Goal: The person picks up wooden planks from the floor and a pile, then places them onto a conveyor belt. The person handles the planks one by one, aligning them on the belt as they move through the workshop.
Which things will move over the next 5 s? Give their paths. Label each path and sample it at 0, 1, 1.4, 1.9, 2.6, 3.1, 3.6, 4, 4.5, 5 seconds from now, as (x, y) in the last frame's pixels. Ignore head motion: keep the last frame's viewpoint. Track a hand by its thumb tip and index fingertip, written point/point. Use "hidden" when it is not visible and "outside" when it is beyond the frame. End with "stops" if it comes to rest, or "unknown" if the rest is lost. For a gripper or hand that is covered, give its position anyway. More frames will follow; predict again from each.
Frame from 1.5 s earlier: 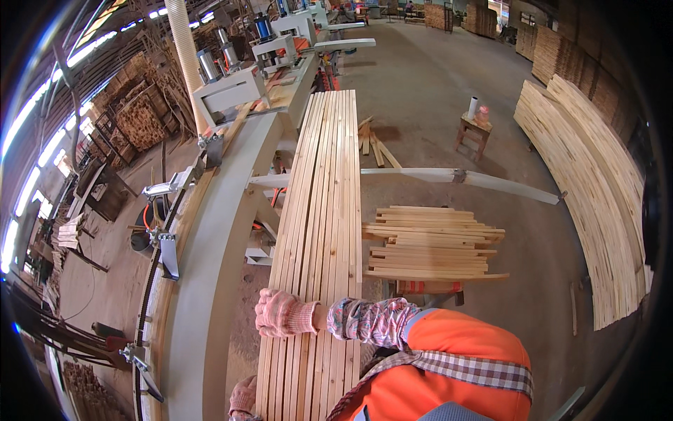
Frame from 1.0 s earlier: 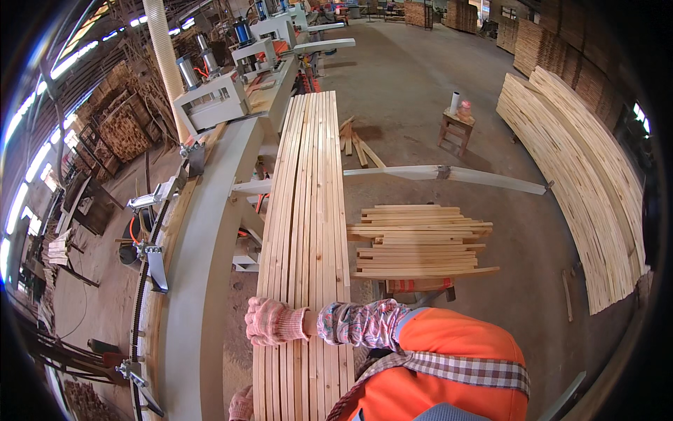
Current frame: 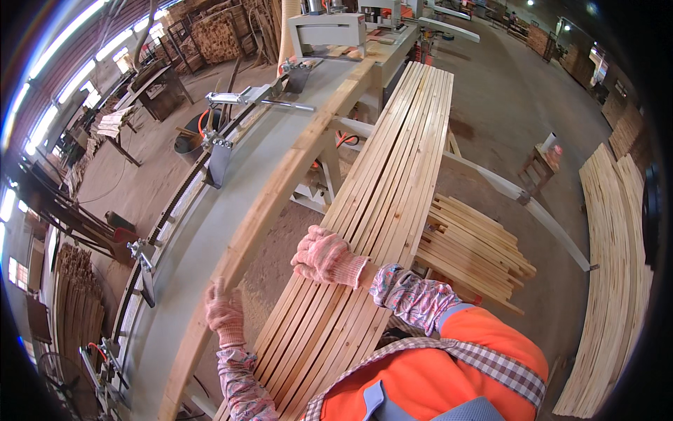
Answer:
long pale wooden plank: (263, 210) (343, 192) (344, 181) (345, 181) (338, 196) stops
long pale wooden plank: hidden hidden hidden (240, 145) (240, 145) (240, 145) (240, 145) (240, 145) (274, 199) (324, 192)
left hand: (240, 293)/(221, 282) (257, 326)/(254, 323) (252, 335)/(252, 328) (251, 345)/(253, 338) (257, 323)/(255, 319) (253, 310)/(251, 309) (247, 308)/(246, 307) (245, 307)/(243, 304) (217, 301)/(197, 296) (235, 310)/(233, 316)
right hand: (297, 270)/(300, 264) (292, 268)/(290, 255) (292, 270)/(290, 259) (291, 281)/(284, 262) (291, 280)/(291, 265) (293, 271)/(297, 266) (293, 270)/(298, 267) (296, 268)/(303, 265) (294, 269)/(298, 264) (287, 272)/(287, 264)

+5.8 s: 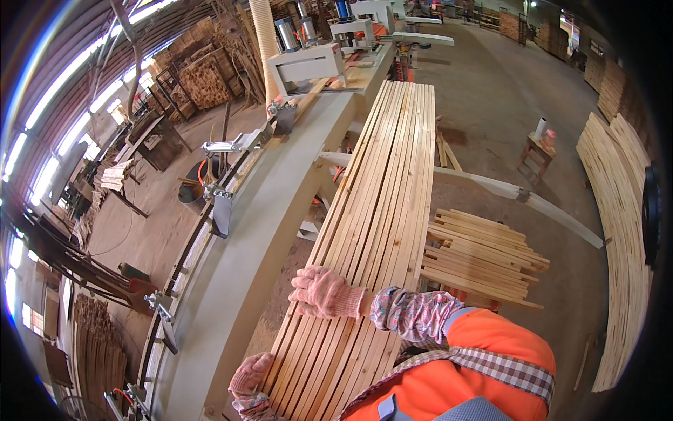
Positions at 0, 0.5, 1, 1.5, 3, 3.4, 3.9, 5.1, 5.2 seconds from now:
long pale wooden plank: hidden (208, 256) (208, 256) (208, 256) (208, 256) (251, 270) (260, 263) (323, 223) (323, 223)
left hand: (270, 355)/(274, 360) (272, 358)/(275, 360) (259, 354)/(262, 354) (268, 368)/(257, 356) (252, 347)/(234, 341) (231, 344)/(207, 347) (231, 342)/(212, 346) (266, 344)/(272, 351) (269, 344)/(275, 352)

